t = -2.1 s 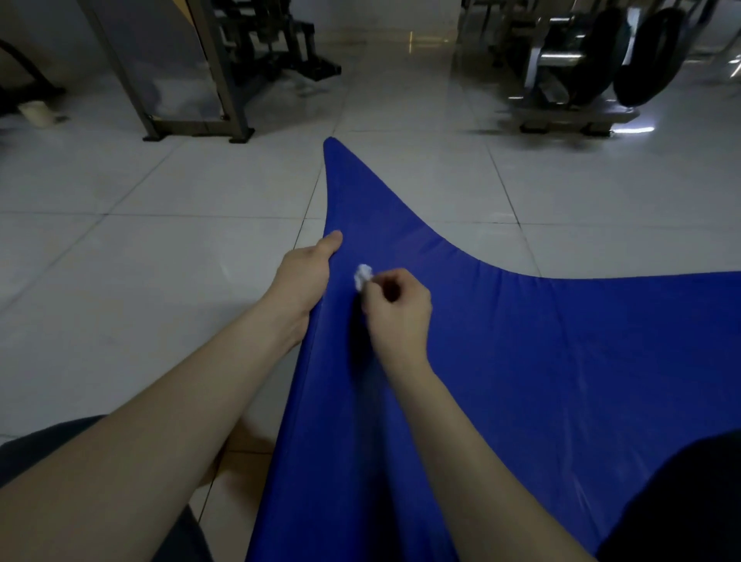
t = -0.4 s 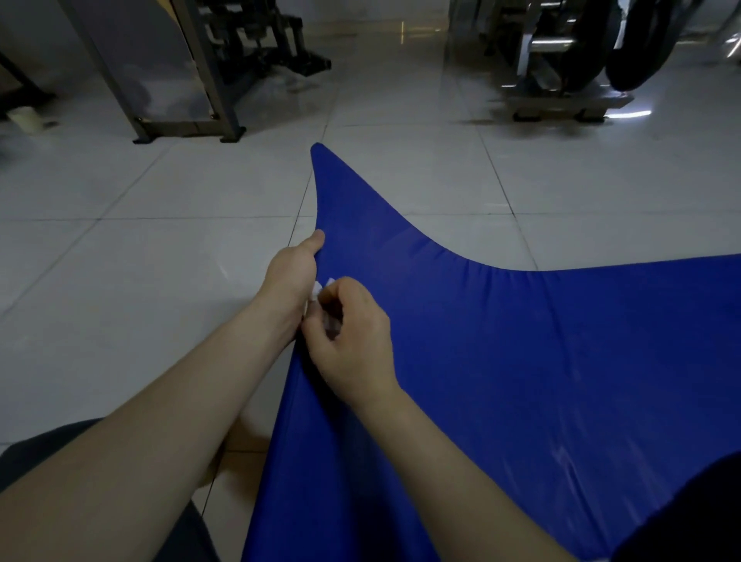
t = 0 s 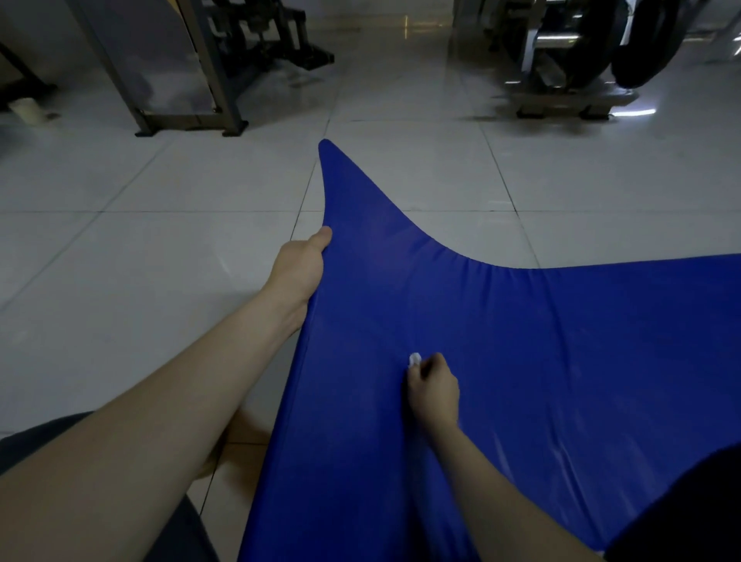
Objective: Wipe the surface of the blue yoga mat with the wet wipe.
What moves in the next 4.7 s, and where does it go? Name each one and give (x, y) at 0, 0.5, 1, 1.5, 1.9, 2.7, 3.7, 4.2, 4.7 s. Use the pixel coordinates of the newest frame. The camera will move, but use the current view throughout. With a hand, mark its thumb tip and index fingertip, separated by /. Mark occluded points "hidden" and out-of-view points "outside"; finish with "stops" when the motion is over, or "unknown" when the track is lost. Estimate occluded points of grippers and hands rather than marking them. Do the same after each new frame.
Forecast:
blue yoga mat: (518, 380) (514, 379) (510, 373) (509, 374) (508, 371) (504, 369) (507, 365) (511, 363) (507, 355)
white wet wipe: (415, 359) (317, 293) (395, 339) (303, 308) (419, 383) (412, 371) (417, 343) (353, 302) (353, 297)
left hand: (331, 226)/(347, 247) (351, 236)/(363, 253) (338, 227)/(348, 242) (334, 230)/(337, 251) (341, 228)/(346, 248) (349, 218)/(357, 252) (348, 237)/(364, 252) (331, 226)/(348, 248) (338, 226)/(353, 245)
right hand: (416, 351)/(421, 376) (317, 293)/(326, 312) (398, 332)/(400, 357) (308, 310)/(315, 325) (421, 379)/(426, 397) (415, 362)/(419, 386) (421, 336)/(419, 360) (352, 297)/(362, 327) (356, 288)/(355, 318)

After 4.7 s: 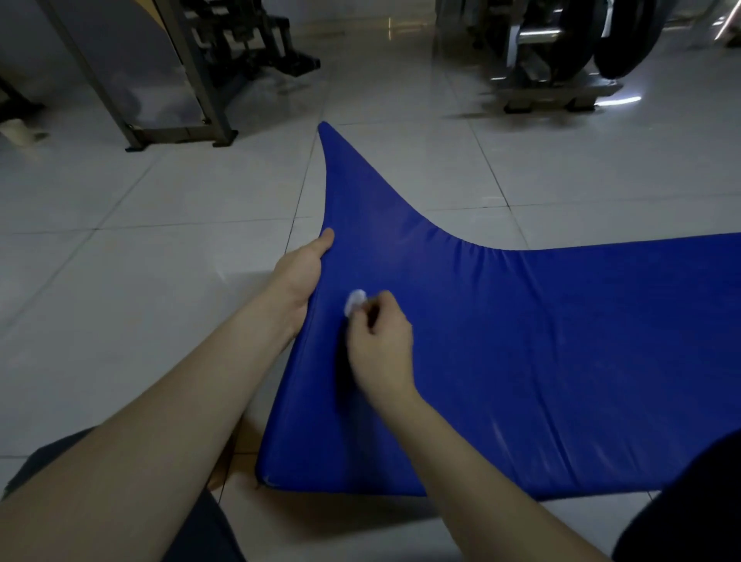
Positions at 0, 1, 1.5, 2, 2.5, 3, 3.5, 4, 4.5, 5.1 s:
blue yoga mat: (507, 350) (522, 360) (515, 367) (513, 361) (511, 361) (513, 366) (513, 360) (511, 357) (506, 353) (512, 356)
white wet wipe: (354, 301) (315, 309) (425, 395) (343, 342) (379, 361) (381, 382) (367, 339) (393, 375) (304, 339) (430, 394)
left hand: (335, 233)/(351, 250) (349, 250)/(357, 272) (331, 276)/(339, 296) (327, 271)/(335, 293) (328, 270)/(338, 291) (328, 266)/(334, 289) (332, 257)/(350, 271) (326, 255)/(341, 269) (330, 254)/(342, 269) (337, 256)/(352, 266)
right hand: (356, 292)/(357, 321) (316, 306)/(320, 324) (431, 388)/(432, 407) (343, 339)/(354, 362) (387, 356)/(387, 378) (378, 381)/(389, 392) (371, 332)/(369, 357) (394, 370)/(405, 388) (310, 336)/(310, 356) (433, 383)/(438, 405)

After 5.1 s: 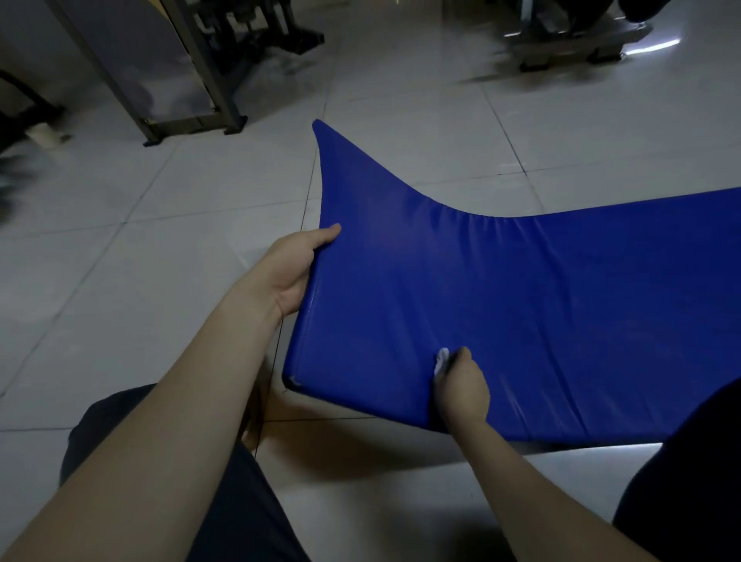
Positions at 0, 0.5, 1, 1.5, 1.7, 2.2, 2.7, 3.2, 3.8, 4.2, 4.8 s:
blue yoga mat: (515, 316) (519, 315) (514, 317) (512, 318) (512, 321) (513, 318) (510, 318) (506, 312) (505, 309) (507, 314) (497, 319)
white wet wipe: (441, 360) (375, 303) (395, 337) (290, 312) (356, 333) (374, 335) (379, 375) (361, 337) (438, 388) (372, 330) (356, 311)
left hand: (340, 229)/(356, 238) (348, 223)/(367, 243) (324, 226)/(335, 245) (330, 226)/(339, 247) (327, 228)/(336, 249) (327, 227)/(335, 247) (326, 230)/(332, 247) (327, 223)/(333, 239) (328, 222)/(337, 239) (335, 229)/(344, 246) (330, 230)/(340, 247)
right hand: (444, 349)/(449, 370) (377, 296)/(377, 316) (399, 342)/(407, 350) (290, 317)/(297, 332) (352, 335)/(366, 343) (377, 326)/(382, 346) (387, 360)/(397, 370) (362, 329)/(368, 355) (449, 375)/(455, 392) (371, 310)/(386, 331) (355, 293)/(360, 316)

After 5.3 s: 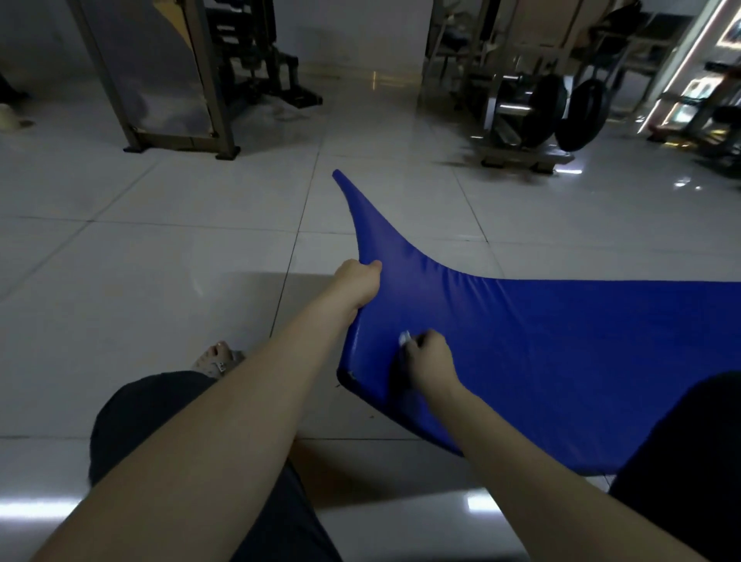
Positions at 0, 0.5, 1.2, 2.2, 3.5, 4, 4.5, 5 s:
blue yoga mat: (509, 362) (500, 359) (535, 315) (494, 306) (486, 292) (489, 299) (486, 304) (490, 312)
white wet wipe: (404, 340) (398, 405) (393, 219) (389, 188) (380, 128) (378, 160) (375, 194) (371, 151)
left hand: (377, 258)/(378, 275) (358, 285)/(367, 297) (437, 286)/(421, 298) (424, 241)/(418, 232) (418, 234)/(420, 212) (407, 230)/(411, 215) (395, 237)/(400, 225) (410, 242)/(413, 226)
right hand: (402, 331)/(413, 351) (397, 394)/(409, 404) (397, 213)/(395, 208) (389, 182)/(392, 186) (377, 132)/(376, 133) (377, 162)/(375, 164) (380, 190)/(380, 197) (376, 153)/(377, 163)

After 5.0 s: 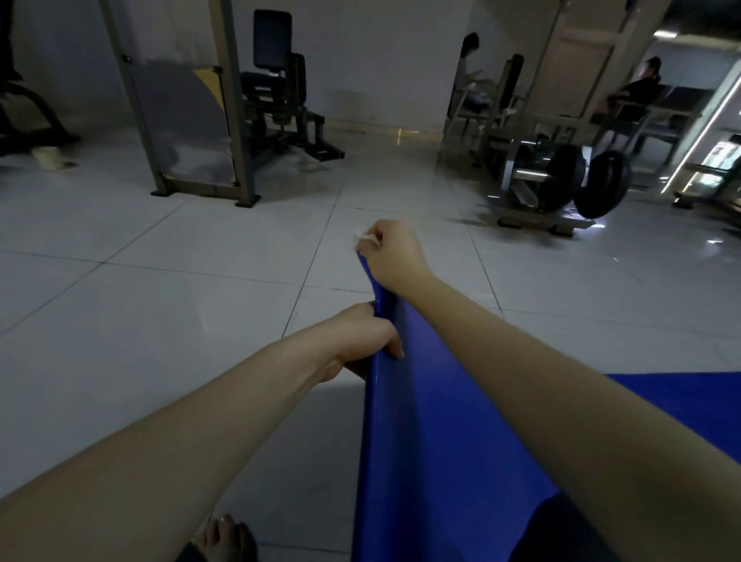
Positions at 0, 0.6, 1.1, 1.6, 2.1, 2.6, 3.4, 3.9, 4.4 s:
blue yoga mat: (486, 450) (485, 450) (491, 460) (492, 473) (494, 466) (477, 493) (488, 483) (482, 484) (475, 508)
white wet wipe: (365, 239) (384, 226) (387, 251) (402, 296) (389, 311) (388, 375) (375, 312) (372, 322) (346, 397)
left hand: (396, 350)/(403, 327) (409, 355)/(415, 328) (406, 355)/(409, 329) (387, 332)/(399, 336) (380, 263)/(398, 316) (382, 270)/(387, 320) (378, 287)/(383, 322) (383, 305)/(387, 329) (376, 295)/(376, 323)
right hand: (370, 241)/(370, 250) (378, 231)/(383, 238) (387, 247)/(390, 253) (406, 295)/(401, 295) (396, 311)/(389, 296) (386, 367)/(394, 373) (382, 310)/(378, 315) (383, 313)/(368, 321) (361, 392)/(352, 393)

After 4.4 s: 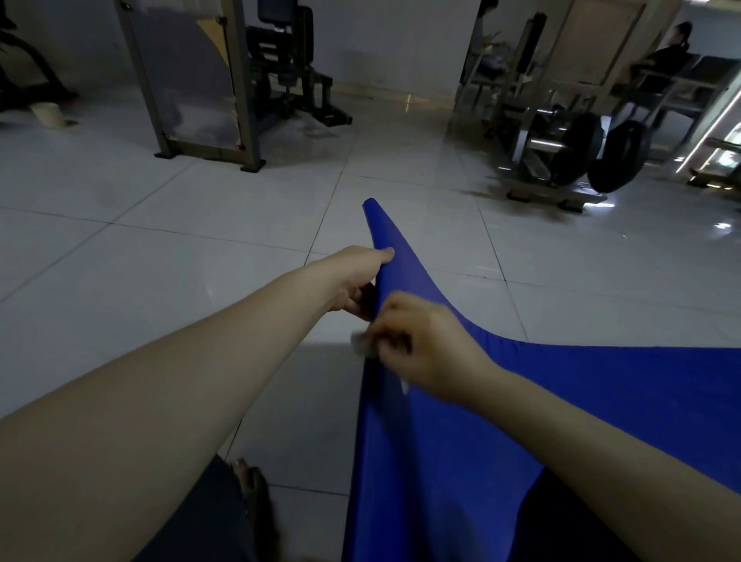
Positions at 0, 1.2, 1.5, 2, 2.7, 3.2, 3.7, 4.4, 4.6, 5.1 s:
blue yoga mat: (480, 450) (488, 439) (461, 467) (473, 448) (462, 462) (456, 480) (462, 451) (492, 419) (501, 413) (490, 416)
white wet wipe: (362, 343) (382, 293) (362, 360) (374, 315) (371, 332) (350, 364) (365, 308) (335, 384) (344, 365) (314, 413)
left hand: (391, 250)/(390, 278) (389, 275)/(387, 286) (380, 273)/(378, 280) (387, 297)/(388, 307) (393, 290)/(391, 292) (394, 289)/(395, 289) (390, 293)/(392, 295) (389, 275)/(381, 287) (399, 294)/(392, 300) (383, 285)/(383, 302)
right hand: (378, 338)/(368, 339) (400, 320)/(386, 307) (371, 374)/(366, 380) (381, 315)/(383, 314) (383, 319)/(379, 307) (366, 357)/(356, 353) (382, 307)/(377, 307) (348, 383)/(340, 382) (359, 367)/(347, 364) (325, 420)/(316, 411)

